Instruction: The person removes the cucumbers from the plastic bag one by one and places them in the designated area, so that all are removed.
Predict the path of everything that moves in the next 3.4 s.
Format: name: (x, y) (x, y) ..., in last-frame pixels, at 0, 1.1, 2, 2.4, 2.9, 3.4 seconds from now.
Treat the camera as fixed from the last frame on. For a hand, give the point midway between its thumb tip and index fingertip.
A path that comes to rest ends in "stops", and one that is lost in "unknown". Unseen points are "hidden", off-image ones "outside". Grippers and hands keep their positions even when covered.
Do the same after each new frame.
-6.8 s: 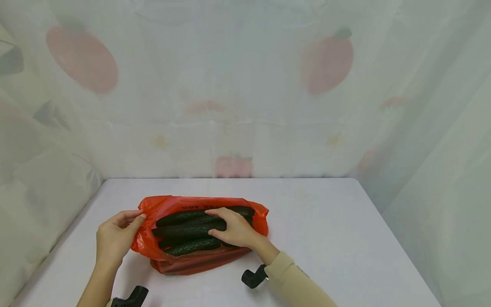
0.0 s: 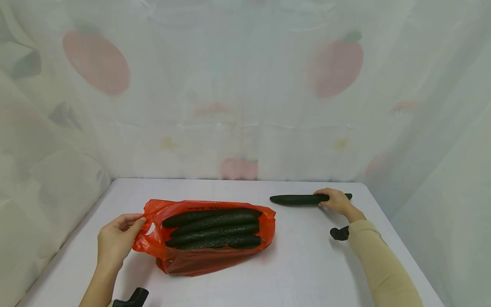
right hand: (313, 199) (312, 198) (302, 193) (288, 192) (264, 199) (236, 212)

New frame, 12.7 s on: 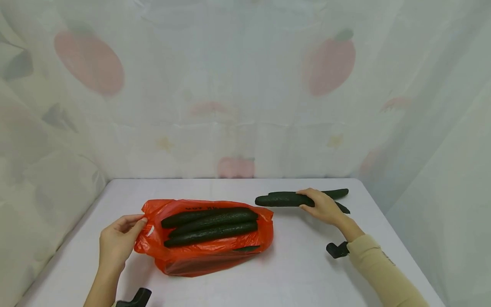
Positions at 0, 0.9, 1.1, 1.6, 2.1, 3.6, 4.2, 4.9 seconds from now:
tapered dark green cucumber: (302, 200) (317, 205) stops
right hand: (294, 202) (309, 205) (311, 205) (311, 207) (309, 207) (308, 198) (294, 192) (270, 189)

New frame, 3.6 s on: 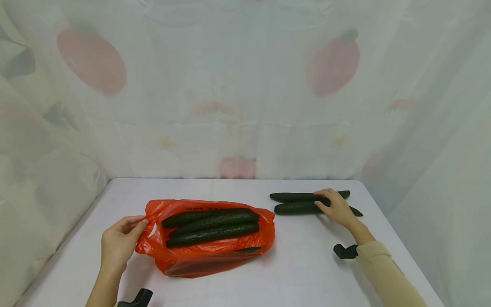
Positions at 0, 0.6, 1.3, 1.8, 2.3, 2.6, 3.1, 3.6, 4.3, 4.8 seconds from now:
bumpy dark green cucumber: (227, 253) (227, 253) (227, 253) (227, 253) (227, 253) (227, 253) hidden hidden (217, 257) (215, 260)
right hand: (310, 200) (296, 194) (272, 190) (246, 201) (223, 217) (214, 227) (212, 239) (212, 247) (209, 260) (207, 264)

